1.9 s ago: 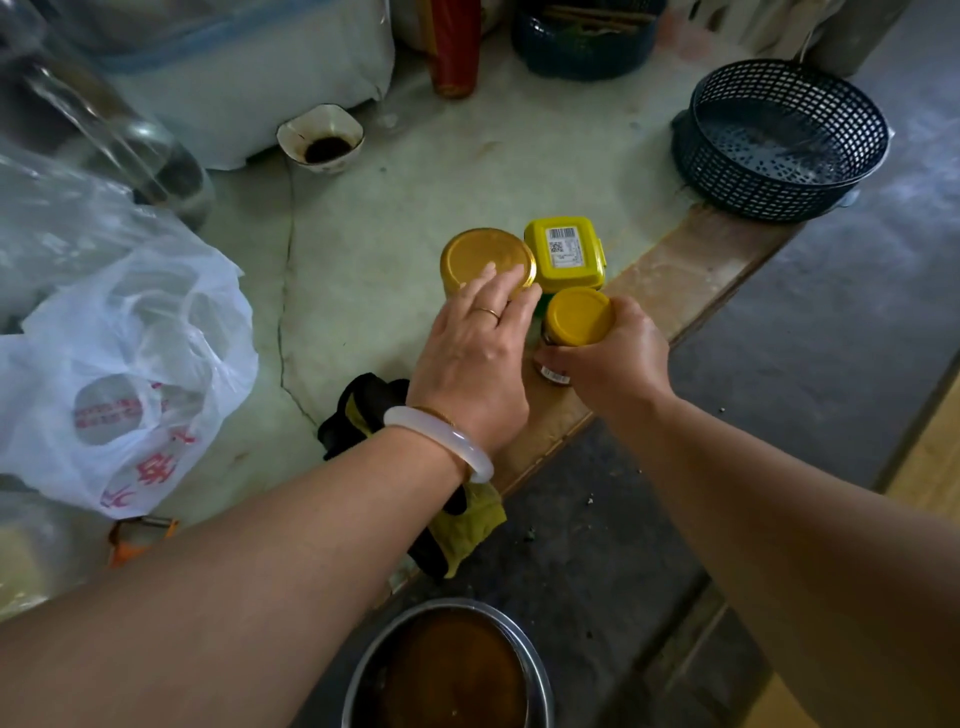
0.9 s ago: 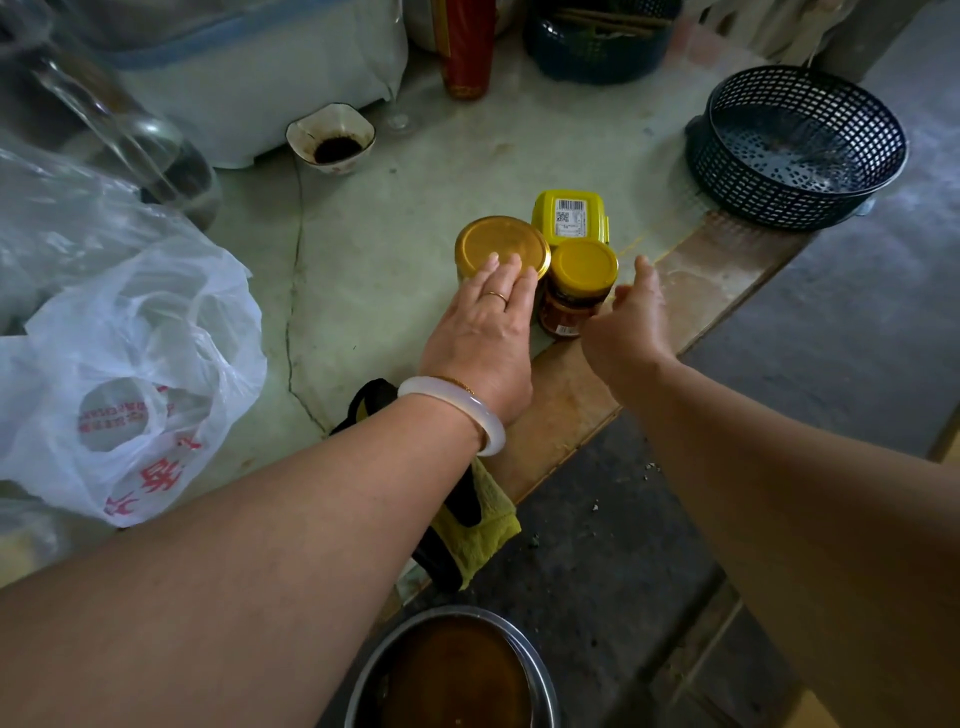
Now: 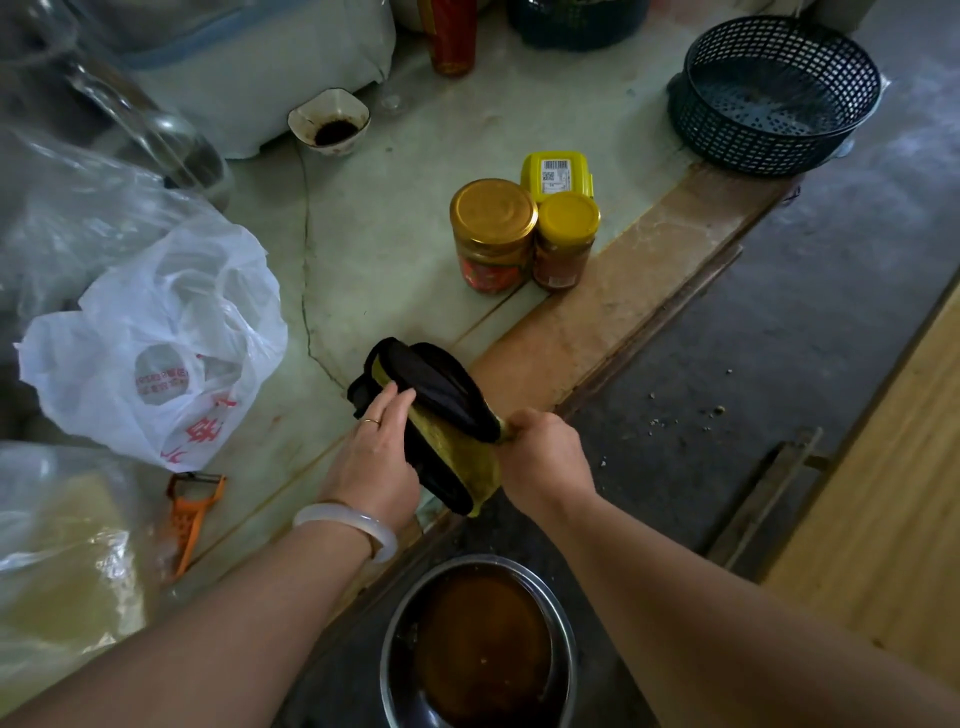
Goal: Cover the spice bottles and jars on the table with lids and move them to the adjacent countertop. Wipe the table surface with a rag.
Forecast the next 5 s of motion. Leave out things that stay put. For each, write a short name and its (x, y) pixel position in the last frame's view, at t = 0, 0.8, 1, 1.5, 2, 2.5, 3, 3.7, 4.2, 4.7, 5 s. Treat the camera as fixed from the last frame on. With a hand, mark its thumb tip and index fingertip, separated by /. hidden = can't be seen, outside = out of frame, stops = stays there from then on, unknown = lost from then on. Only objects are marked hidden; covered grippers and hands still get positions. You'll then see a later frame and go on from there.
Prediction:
yellow and dark gray rag: (434, 422) (895, 552) outside outside outside outside outside outside outside outside outside
left hand: (398, 454)/(408, 376) (920, 644)/(723, 406) outside outside outside outside outside outside/(849, 661) outside outside outside
right hand: (503, 441)/(499, 431) (820, 430)/(762, 440) outside/(880, 492) outside outside outside outside (863, 720)/(828, 606) outside outside outside

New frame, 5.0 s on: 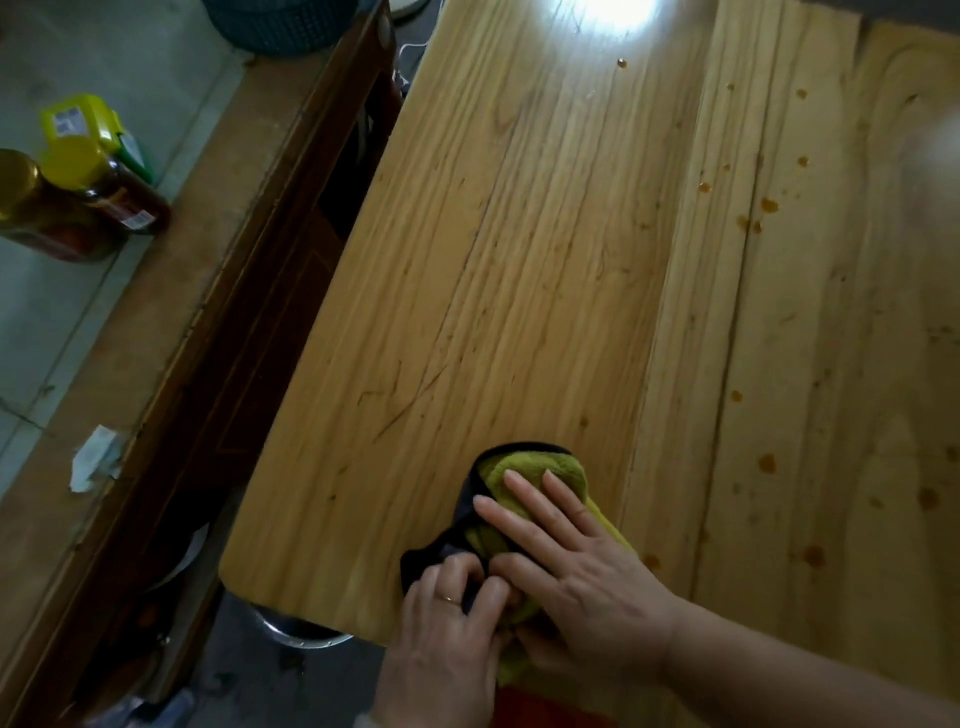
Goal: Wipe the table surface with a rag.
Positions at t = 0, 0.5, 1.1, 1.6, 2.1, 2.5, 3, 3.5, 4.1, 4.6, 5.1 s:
yellow and dark gray rag: (507, 533) (543, 341) (586, 385) (657, 346) (653, 175) (615, 131) (709, 82) (695, 243) (767, 155) (700, 330) (725, 194)
left hand: (507, 671)/(511, 603) (536, 375)/(524, 329) (534, 301)/(549, 292) (564, 210)/(551, 156) (563, 220)/(541, 183) (561, 220)/(536, 187) (561, 222)/(539, 186) (568, 216)/(543, 178) (561, 221)/(546, 173) stops
right hand: (508, 628)/(489, 567) (553, 376)/(521, 309) (569, 425)/(552, 373) (654, 381)/(629, 342) (646, 191)/(622, 165) (598, 149)/(570, 113) (701, 93)/(703, 52) (683, 271)/(660, 236) (751, 167)/(756, 121) (687, 365)/(667, 314) (713, 204)/(701, 160)

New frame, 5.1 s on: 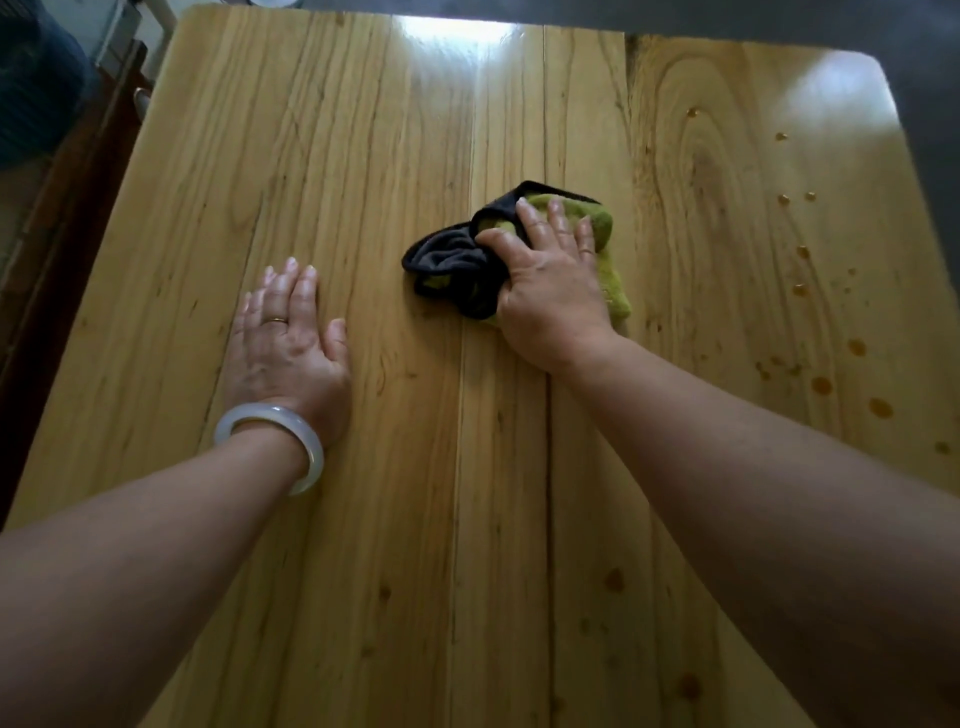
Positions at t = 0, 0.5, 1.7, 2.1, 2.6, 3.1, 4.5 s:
yellow and dark gray rag: (514, 255) (494, 409) (504, 392) (463, 620) (573, 706) (464, 701) (658, 695)
left hand: (333, 318)/(302, 266) (333, 319)/(303, 267) (371, 400)/(344, 334) (371, 398)/(345, 337) (372, 397)/(345, 335) (370, 397)/(343, 336) (537, 564)/(512, 475)
right hand: (502, 270)/(480, 222) (466, 446)/(446, 408) (468, 405)/(470, 363) (402, 681)/(407, 617) outside/(538, 683) outside/(423, 665) outside/(596, 676)

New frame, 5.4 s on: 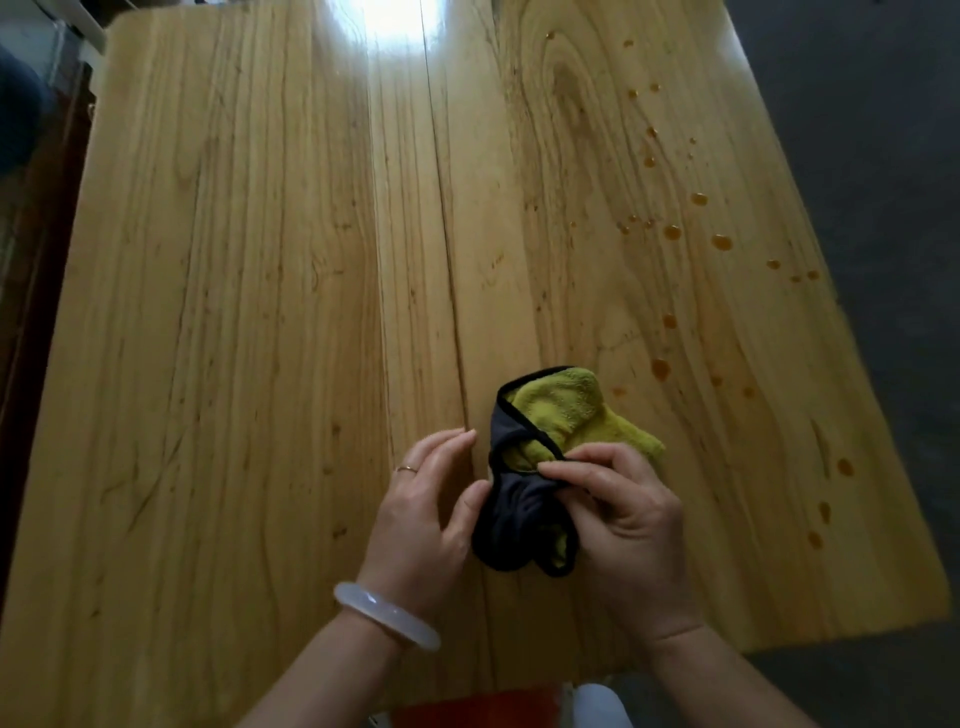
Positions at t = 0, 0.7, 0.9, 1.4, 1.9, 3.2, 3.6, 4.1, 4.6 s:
yellow and dark gray rag: (555, 458) (545, 388) (551, 418) (533, 433) (520, 443) (607, 498) (732, 484) (818, 462) (710, 531)
left hand: (493, 482)/(483, 429) (428, 488)/(431, 395) (430, 505)/(444, 427) (515, 461)/(497, 391) (460, 485)/(495, 415) (541, 366)/(531, 317) (561, 370)/(529, 310) stops
right hand: (556, 475)/(543, 461) (641, 347)/(594, 327) (640, 361)/(580, 343) (629, 349)/(546, 360) (561, 501)/(551, 363) (537, 508)/(573, 435) (681, 461)/(729, 423) (782, 437)/(806, 406) (660, 531)/(677, 500)

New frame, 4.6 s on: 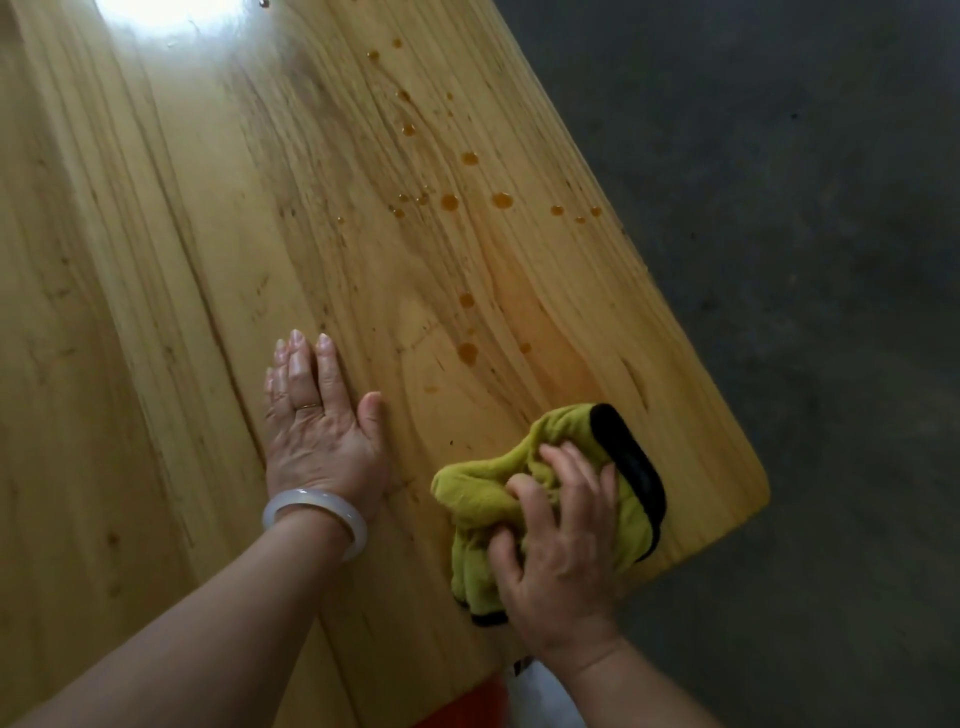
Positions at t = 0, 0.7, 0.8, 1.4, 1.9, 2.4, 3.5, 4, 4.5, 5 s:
yellow and dark gray rag: (549, 503) (497, 347) (543, 368) (542, 218) (467, 316) (447, 195) (382, 232) (327, 123) (403, 107) (360, 90)
left hand: (366, 385)/(314, 334) (373, 392)/(317, 337) (372, 392)/(315, 340) (368, 394)/(317, 346) (356, 374)/(318, 342) (272, 268)/(207, 234) (272, 277)/(220, 254) stops
right hand: (503, 520)/(514, 482) (468, 360)/(461, 330) (516, 381)/(508, 349) (517, 217)/(511, 187) (439, 344)/(420, 318) (418, 209)/(404, 186) (352, 265)/(335, 237) (290, 135)/(271, 101) (367, 123)/(361, 97) (331, 110)/(326, 95)

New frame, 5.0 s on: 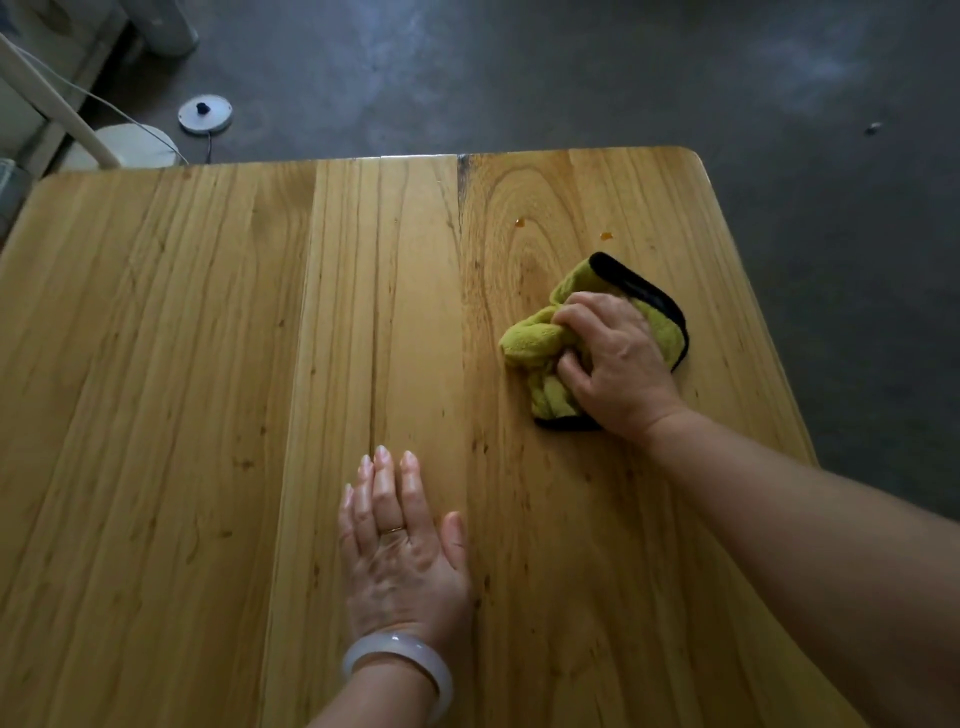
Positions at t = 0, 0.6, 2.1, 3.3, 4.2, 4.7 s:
yellow and dark gray rag: (593, 341) (538, 257) (602, 375) (559, 532) (254, 556) (398, 642)
left hand: (445, 513)/(399, 461) (447, 510)/(401, 461) (445, 510)/(399, 458) (430, 525)/(405, 446) (88, 648)/(74, 569) (87, 655)/(87, 572)
right hand: (559, 355)/(554, 328) (520, 265)/(511, 190) (562, 385)/(567, 331) (494, 562)/(499, 474) (174, 593)/(191, 495) (331, 662)/(376, 559)

